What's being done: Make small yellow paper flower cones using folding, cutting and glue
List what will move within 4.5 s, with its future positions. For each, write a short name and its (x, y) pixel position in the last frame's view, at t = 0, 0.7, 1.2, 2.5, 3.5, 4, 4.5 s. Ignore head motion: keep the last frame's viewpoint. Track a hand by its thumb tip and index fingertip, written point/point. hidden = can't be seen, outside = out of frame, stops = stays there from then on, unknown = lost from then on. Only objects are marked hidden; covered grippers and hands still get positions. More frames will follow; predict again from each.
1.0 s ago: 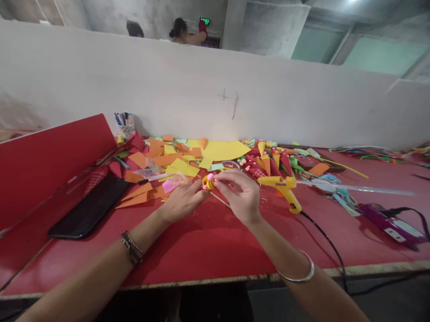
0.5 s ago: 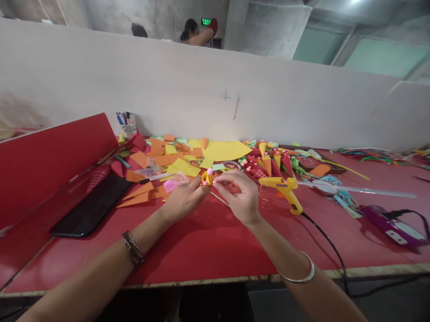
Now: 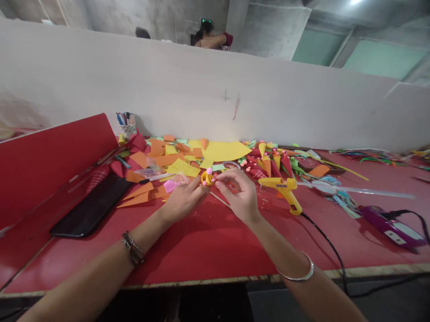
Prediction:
yellow paper flower cone with pink pom-poms: (208, 179) (206, 176) (207, 177) (307, 168) hidden hidden hidden
left hand: (204, 192)/(204, 194) (204, 195)/(203, 197) (204, 194)/(205, 197) (194, 192)/(197, 198) (196, 196)/(198, 202) (193, 201)/(198, 199) (163, 231)/(171, 206)
right hand: (218, 182)/(217, 180) (211, 186)/(207, 175) (211, 185)/(209, 175) (310, 173)/(308, 174) unknown

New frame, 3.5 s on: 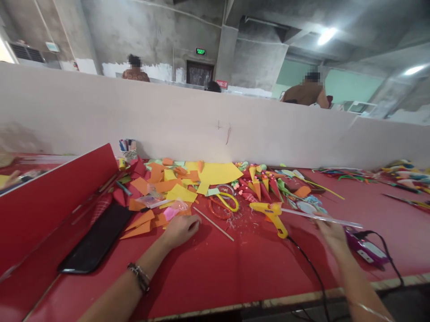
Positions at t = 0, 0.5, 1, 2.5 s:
left hand: (196, 223)/(197, 228) (193, 229)/(197, 226) (166, 260)/(173, 234) (157, 236)/(156, 226)

